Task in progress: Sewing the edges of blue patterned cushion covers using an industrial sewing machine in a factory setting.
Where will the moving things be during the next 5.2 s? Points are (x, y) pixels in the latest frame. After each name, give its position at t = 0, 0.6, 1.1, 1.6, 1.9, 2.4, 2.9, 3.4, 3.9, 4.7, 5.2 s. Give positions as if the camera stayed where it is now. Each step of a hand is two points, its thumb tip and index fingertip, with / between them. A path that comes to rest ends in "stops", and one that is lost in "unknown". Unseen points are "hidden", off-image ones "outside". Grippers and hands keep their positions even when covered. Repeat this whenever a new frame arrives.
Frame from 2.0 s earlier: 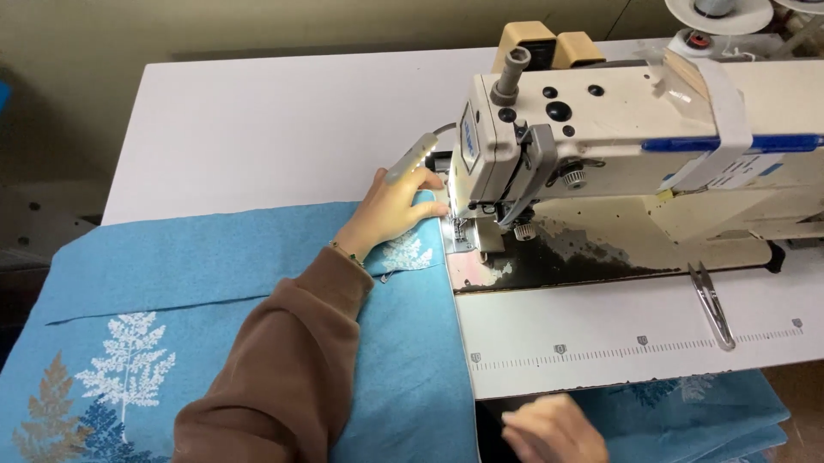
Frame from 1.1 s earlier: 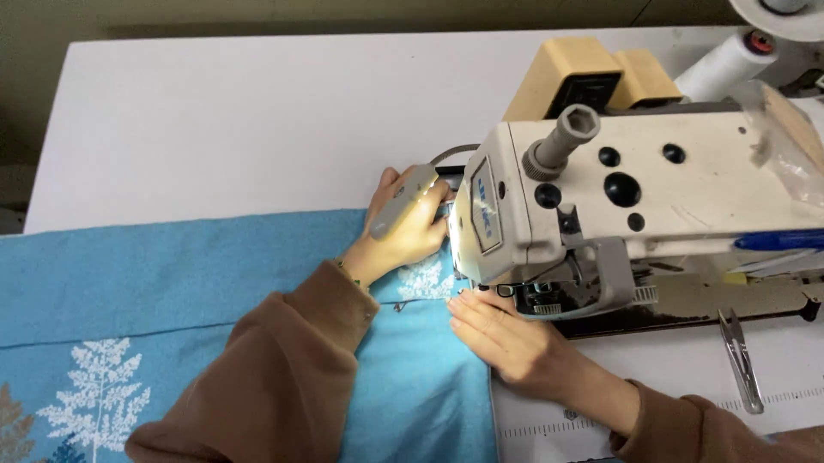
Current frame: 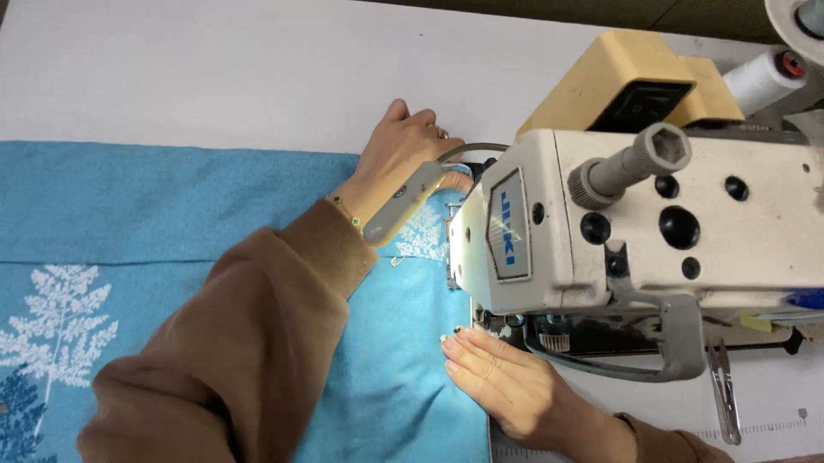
blue cushion cover with tree pattern: (200, 328) (195, 241) (174, 214) (202, 153) (209, 128) (193, 133) (176, 138) (140, 168) outside (259, 461) (271, 435)
left hand: (472, 176)/(436, 164) (479, 92)/(439, 62) (459, 245)/(463, 193) (459, 193)/(450, 157) (448, 155)/(443, 137) (415, 297)/(435, 295) (362, 298)/(393, 278) (45, 330)/(126, 298) unknown
right hand: (481, 381)/(449, 364) (476, 375)/(446, 354) (448, 406)/(457, 389) (455, 360)/(454, 320) (451, 333)/(453, 290) (451, 339)/(458, 303) (453, 335)/(456, 312) (396, 362)/(374, 355) outside outside unknown

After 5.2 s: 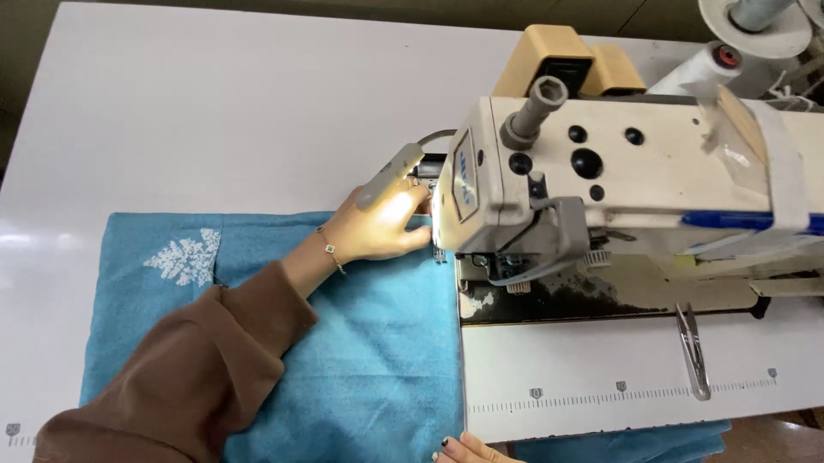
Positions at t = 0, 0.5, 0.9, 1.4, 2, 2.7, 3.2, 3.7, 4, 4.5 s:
blue cushion cover with tree pattern: (283, 392) (286, 359) (290, 319) (294, 281) (279, 299) (285, 263) (284, 260) (279, 212) (285, 162) (286, 107)
left hand: (431, 231)/(424, 213) (437, 188)/(423, 183) (438, 126)/(422, 118) (423, 56)/(419, 54) (273, 300)/(252, 226) (436, 214)/(441, 181) (435, 210)/(430, 182) (443, 175)/(429, 142) (448, 133)/(423, 102) (444, 69)/(431, 31)

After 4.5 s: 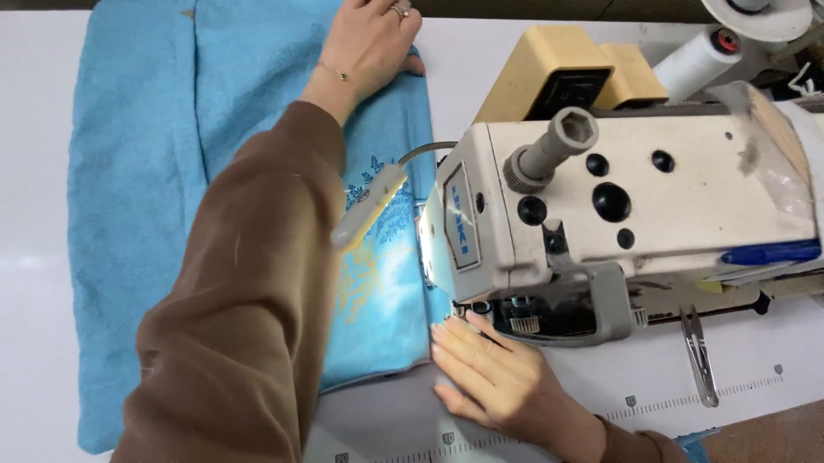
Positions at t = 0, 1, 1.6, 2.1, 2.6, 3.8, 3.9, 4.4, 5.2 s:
blue cushion cover with tree pattern: (245, 122) (220, 95) (146, 182) outside (164, 446) (169, 301) (157, 285) (151, 277) (153, 254)
left hand: (422, 64)/(405, 23) (419, 187)/(418, 134) (175, 443)/(202, 405) (437, 395)/(446, 332) (415, 349)/(435, 304) (420, 122)/(405, 110) (421, 107)/(405, 96) (434, 231)/(435, 188) (404, 300)/(410, 301)
right hand: (435, 382)/(436, 351) (432, 332)/(427, 285) (341, 410)/(315, 391) outside outside (447, 372)/(421, 351) (452, 362)/(421, 337) (471, 368)/(431, 343) (464, 349)/(428, 324)

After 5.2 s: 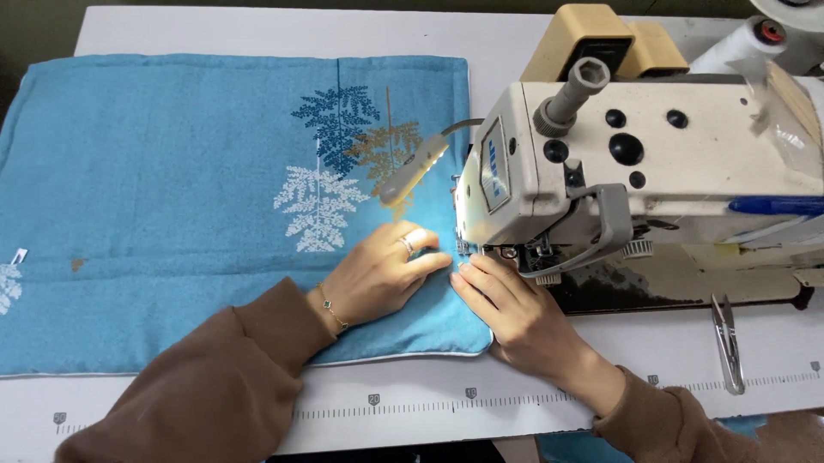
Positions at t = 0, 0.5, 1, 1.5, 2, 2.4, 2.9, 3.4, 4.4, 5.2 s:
blue cushion cover with tree pattern: (232, 199) (225, 194) (227, 196) (233, 192) (230, 189) (225, 188) (239, 149) (242, 129) (207, 133) (186, 458)
left hand: (434, 259)/(441, 261) (433, 259)/(447, 252) (427, 254)/(446, 246) (461, 197)/(477, 174) (464, 202)/(476, 185) (465, 210)/(457, 178) (459, 182)/(442, 158) (450, 138)/(436, 123) (198, 270)/(246, 248) unknown
right hand: (487, 306)/(455, 281) (492, 304)/(455, 276) (484, 302)/(455, 273) (510, 308)/(461, 284) (473, 325)/(464, 313) (454, 360)/(468, 338) (462, 337)/(463, 298) (469, 317)/(464, 268) (463, 314)/(470, 306) (420, 428)/(419, 415)

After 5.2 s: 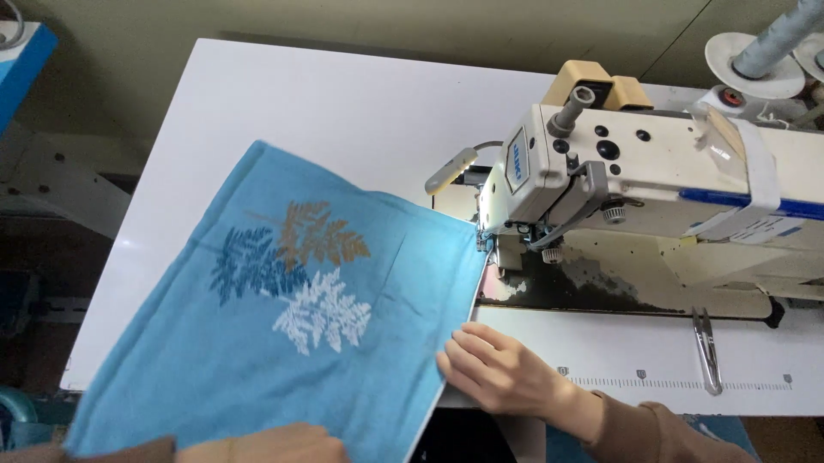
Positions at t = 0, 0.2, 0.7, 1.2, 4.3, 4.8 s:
blue cushion cover with tree pattern: (264, 360) (333, 382) (340, 327) (345, 326) (356, 184) (360, 142)
right hand: (446, 361)/(444, 355) (489, 385)/(486, 378) (492, 378)/(497, 377) (492, 370)/(486, 363) (490, 402)/(475, 365) (476, 340)/(471, 310)

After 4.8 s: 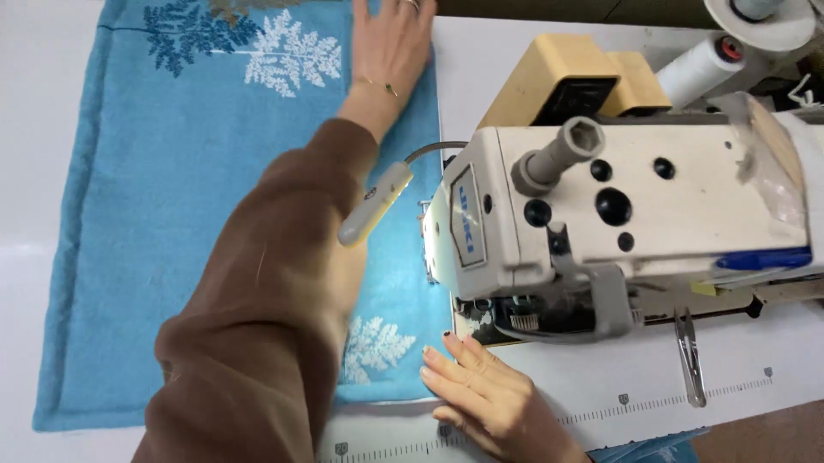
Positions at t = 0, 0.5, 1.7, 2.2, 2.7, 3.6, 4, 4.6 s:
blue cushion cover with tree pattern: (245, 154) (249, 149) (241, 92) (240, 92) (154, 455) (197, 410) (205, 372) (203, 378)
left hand: (412, 28)/outside (413, 187)/(409, 201) (412, 144)/(409, 105) (120, 315)/(168, 288) (421, 394)/(415, 357) (416, 213)/(407, 215) (418, 203)/(417, 201) (414, 214)/(410, 222)
right hand: (433, 413)/(425, 373) (443, 405)/(437, 387) (450, 323)/(442, 299) (392, 325)/(380, 315) (453, 381)/(439, 370) (448, 344)/(435, 332) (454, 339)/(432, 322) (613, 348)/(650, 318)

